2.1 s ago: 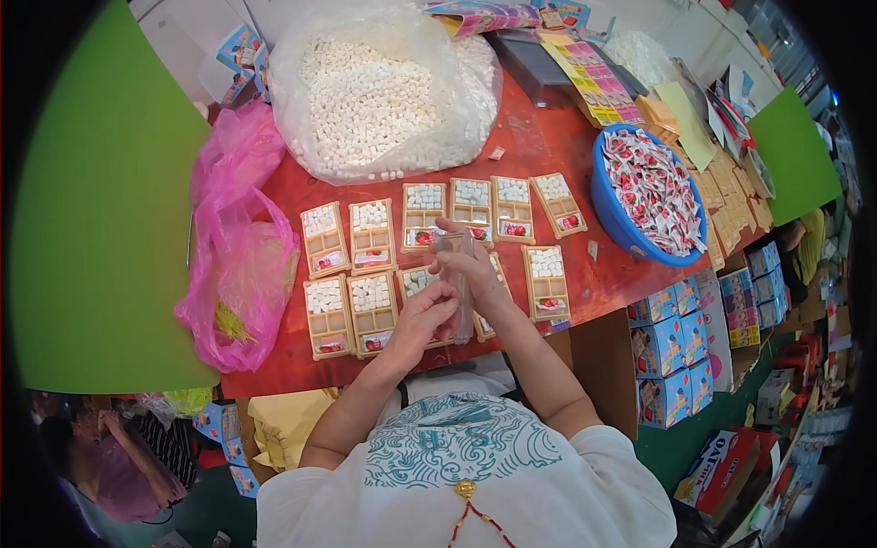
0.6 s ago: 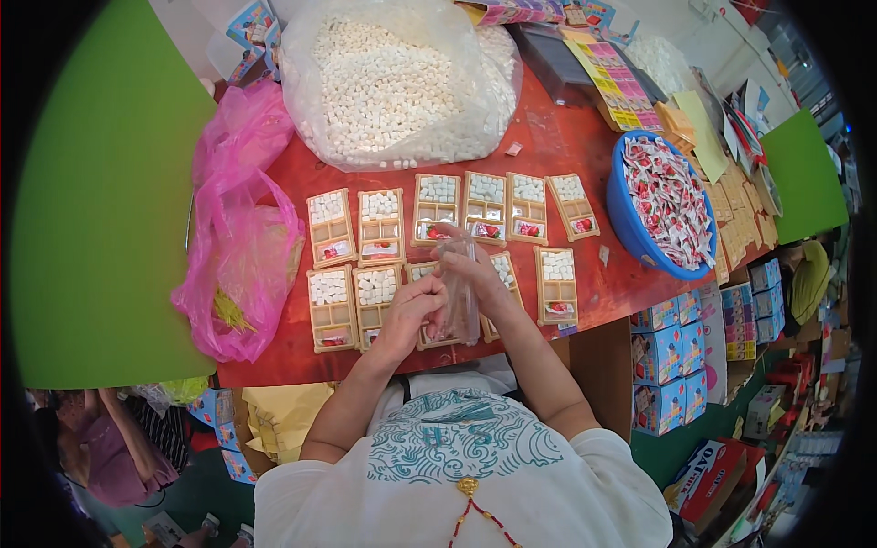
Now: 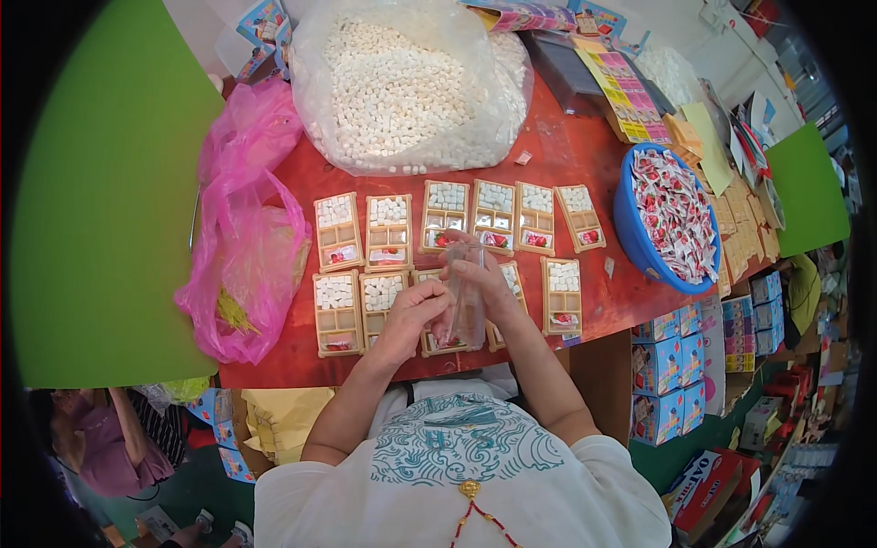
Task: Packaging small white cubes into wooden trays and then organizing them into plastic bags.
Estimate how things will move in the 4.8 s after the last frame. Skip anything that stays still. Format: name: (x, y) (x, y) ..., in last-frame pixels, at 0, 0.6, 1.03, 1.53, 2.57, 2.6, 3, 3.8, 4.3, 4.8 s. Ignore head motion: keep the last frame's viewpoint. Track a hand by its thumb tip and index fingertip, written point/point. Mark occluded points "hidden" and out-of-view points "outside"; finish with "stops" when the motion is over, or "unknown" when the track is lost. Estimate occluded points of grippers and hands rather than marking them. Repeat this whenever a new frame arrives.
stack of clear plastic lids: (466, 296) (473, 299) (473, 300) (472, 303) (463, 298) (463, 298) (467, 295) (453, 295) (463, 290) (489, 287)
clear plastic lid: hidden hidden hidden hidden hidden hidden hidden hidden (416, 268) (393, 225)
left hand: (445, 295)/(449, 304) (454, 296)/(461, 303) (456, 297)/(462, 304) (455, 299)/(461, 305) (433, 291)/(438, 297) (425, 286)/(431, 292) (333, 225)/(337, 230) (440, 297)/(443, 302) (405, 276)/(411, 282) (377, 219)/(382, 225)
right hand: (457, 263)/(450, 233) (468, 266)/(442, 240) (467, 268)/(441, 242) (466, 272)/(442, 244) (459, 272)/(442, 242) (458, 270)/(441, 241) (473, 259)/(445, 235) (447, 258)/(432, 232) (460, 252)/(446, 229) (499, 245)/(479, 226)

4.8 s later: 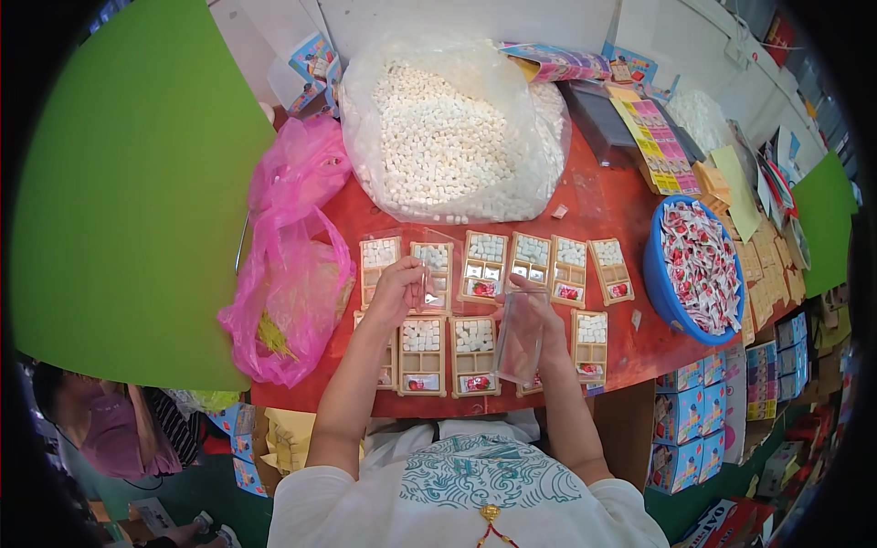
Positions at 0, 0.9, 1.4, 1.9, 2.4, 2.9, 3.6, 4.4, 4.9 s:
stack of clear plastic lids: (521, 337) (517, 345) (515, 348) (512, 340) (509, 341) (501, 344) (493, 349) (493, 351) (504, 352)
clear plastic lid: hidden hidden hidden hidden hidden hidden hidden (467, 355) (376, 360)
left hand: (420, 266)/(424, 272) (461, 291)/(453, 256) unknown
right hand: (532, 298)/(515, 278) (525, 309)/(508, 285) (522, 314)/(503, 290) (517, 306)/(504, 280) (510, 307)/(500, 281) (498, 310)/(489, 284) (490, 316)/(484, 285) (492, 319)/(480, 289) (512, 312)/(493, 289)

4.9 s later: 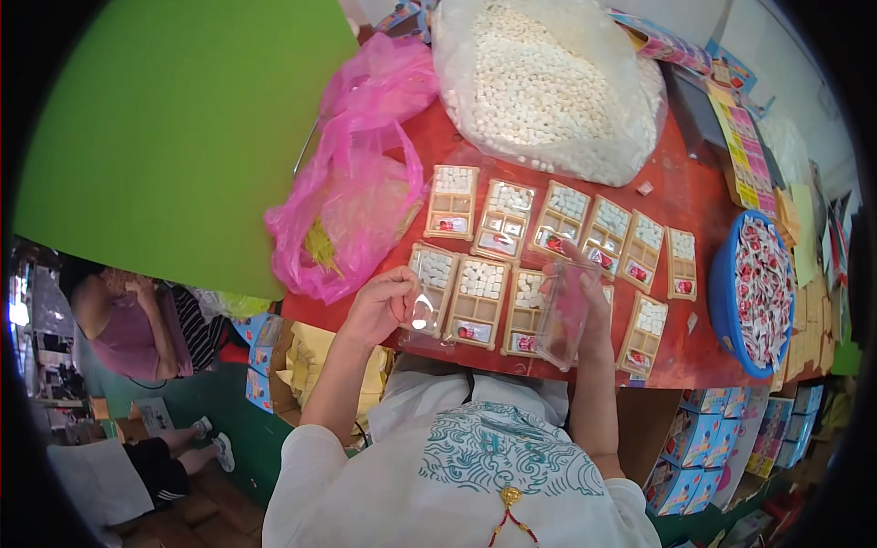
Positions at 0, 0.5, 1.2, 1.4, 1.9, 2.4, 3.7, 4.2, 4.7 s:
stack of clear plastic lids: (565, 315) (567, 319) (556, 318) (556, 318) (553, 317) (553, 319) (547, 322) (544, 324) (542, 331)
clear plastic lid: (429, 292) (423, 289) (429, 283) (425, 286) (412, 282) (417, 281) (406, 287) stops
wooden tray with white cubes: (430, 289) (430, 289) (430, 284) (426, 288) (413, 283) (417, 283) (405, 287) stops
left hand: (407, 278)/(413, 285) (398, 276)/(400, 283) (452, 296)/(437, 253) (452, 309)/(438, 266) (438, 309)/(424, 271) (438, 318)/(419, 278) (544, 321)/(554, 329) (539, 323)/(546, 329) (525, 320)/(529, 328)
right hand: (586, 274)/(567, 246) (585, 281)/(567, 251) (567, 285)/(553, 249) (567, 285)/(554, 248) (563, 283)/(550, 247) (563, 282)/(551, 250) (547, 279)/(535, 257) (543, 282)/(532, 258) (541, 296)/(528, 259)

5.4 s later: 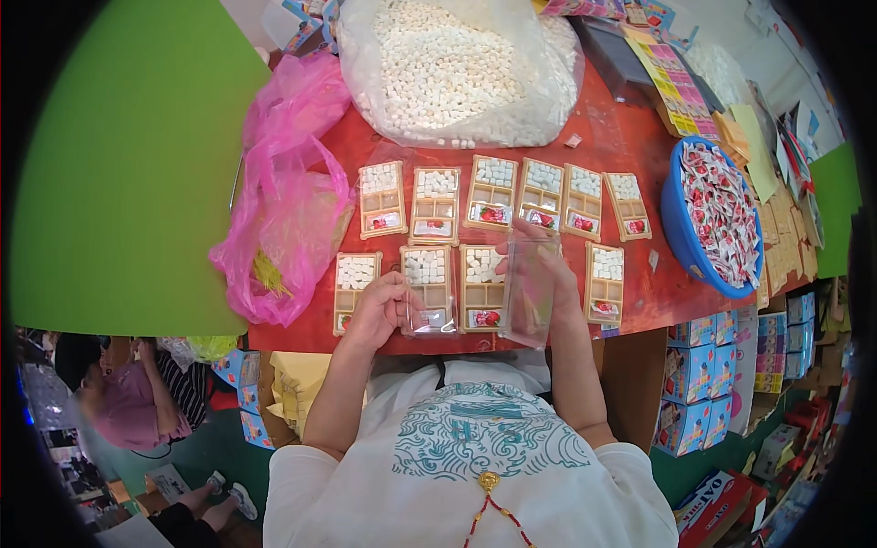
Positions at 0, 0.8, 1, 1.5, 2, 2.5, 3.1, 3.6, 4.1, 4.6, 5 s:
stack of clear plastic lids: (530, 290) (528, 293) (526, 294) (522, 296) (519, 296) (519, 289) (513, 283) (512, 281) (508, 279) (502, 281) (510, 287)
clear plastic lid: (429, 292) (426, 288) (427, 288) (427, 288) (426, 289) (409, 282) stops
wooden tray with white cubes: (429, 289) (429, 289) (429, 289) (429, 289) (427, 289) (409, 281) stops
left hand: (402, 284)/(404, 287) (410, 299)/(393, 267) (428, 305)/(411, 264) (446, 311)/(424, 269) (470, 308)/(448, 262) (451, 294)/(431, 251) (512, 304)/(514, 310) (514, 298)/(519, 306) (505, 293)/(510, 300) (495, 294)/(499, 302) (470, 287)/(476, 292)
right hand: (542, 250)/(517, 221) (538, 255)/(510, 224) (534, 258)/(508, 227) (525, 261)/(505, 231) (523, 261)/(503, 233) (537, 244)/(504, 223) (508, 241)/(502, 212) (508, 239)/(499, 212) (500, 238)/(492, 215) (489, 241)/(488, 216) (510, 249)/(495, 217)

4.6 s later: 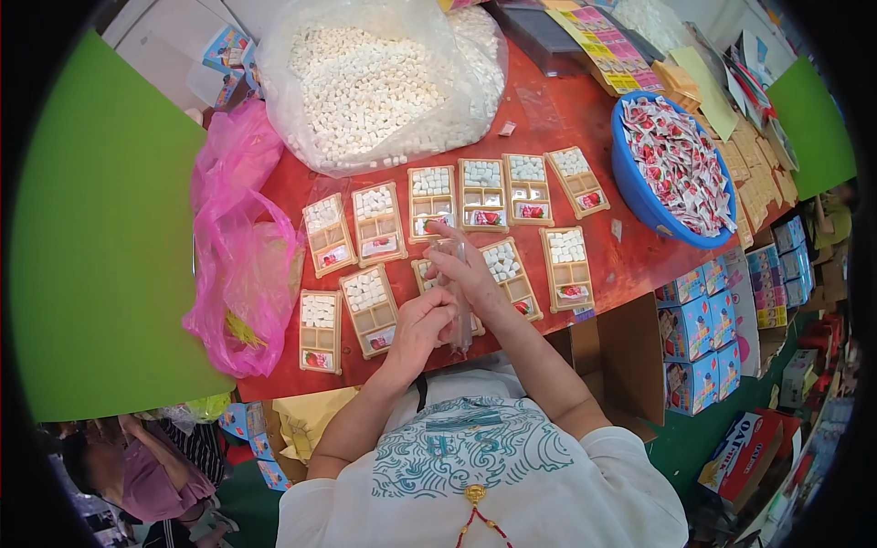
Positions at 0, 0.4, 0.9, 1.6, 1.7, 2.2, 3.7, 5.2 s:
stack of clear plastic lids: (456, 290) (465, 295) (525, 283) (532, 286) (533, 285) (532, 287) (507, 297) (484, 274)
clear plastic lid: hidden (435, 302) (442, 304) (452, 288) (452, 287) (455, 285) (425, 300) (427, 298)
wooden tray with white cubes: (428, 279) (428, 279) (428, 279) (428, 279) (428, 279) (428, 279) (425, 300) (427, 298)
left hand: (450, 306)/(457, 312) (421, 306)/(429, 309) (415, 307)/(423, 314) (425, 298)/(431, 303) (425, 293)/(432, 298) (419, 304)/(432, 299) (469, 318)/(446, 267) (454, 298)/(458, 281)
right hand: (433, 255)/(432, 228) (454, 259)/(438, 228) (533, 236)/(515, 211) (539, 244)/(521, 216) (540, 244)/(523, 219) (543, 247)/(523, 219) (518, 256)/(490, 227) (492, 250)/(473, 226)

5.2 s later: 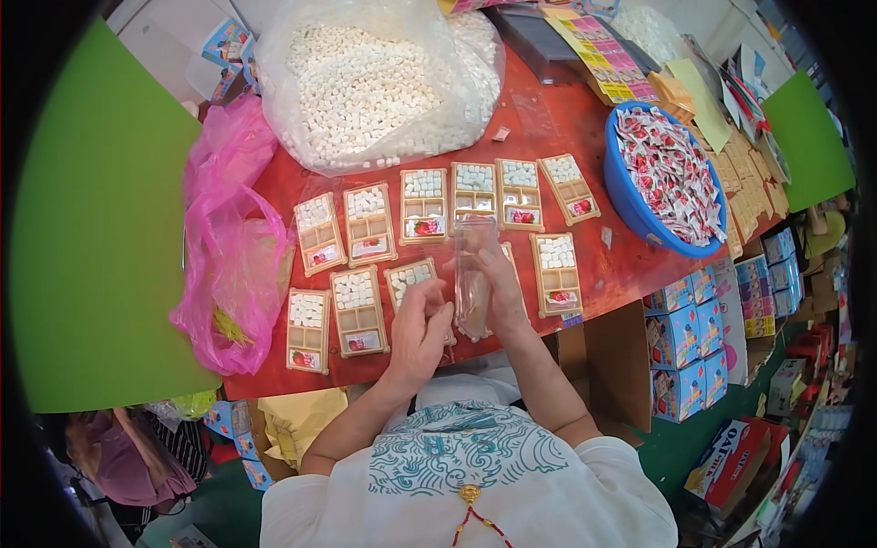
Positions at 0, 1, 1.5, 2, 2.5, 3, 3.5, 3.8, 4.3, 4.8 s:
stack of clear plastic lids: (474, 277) (468, 294) (482, 290) (519, 280) (558, 281) (549, 284) (531, 287) (526, 285) (536, 279) (519, 274)
clear plastic lid: hidden hidden (467, 294) (481, 286) (499, 287) (499, 288) (493, 287) (488, 287) (488, 285) (485, 279)
wooden tray with white cubes: (506, 274) (506, 274) (506, 274) (506, 274) (506, 274) (506, 274) (502, 290) (493, 288) (490, 286) (485, 279)
left hand: (443, 300)/(448, 283) (468, 306)/(474, 313) (458, 301)/(465, 307) (461, 305)/(468, 311) (480, 291)/(484, 298) (472, 308)/(477, 306) (479, 319)/(481, 295) (488, 336)/(491, 309) (500, 325)/(501, 290) (516, 310)/(522, 308)
right hand: (482, 253)/(464, 229) (466, 269)/(455, 244) (483, 271)/(471, 239) (502, 275)/(503, 231) (566, 261)/(564, 232) (553, 267)/(550, 235) (534, 271)/(526, 243) (525, 270)/(518, 241) (538, 261)/(529, 234) (519, 259)/(510, 229)

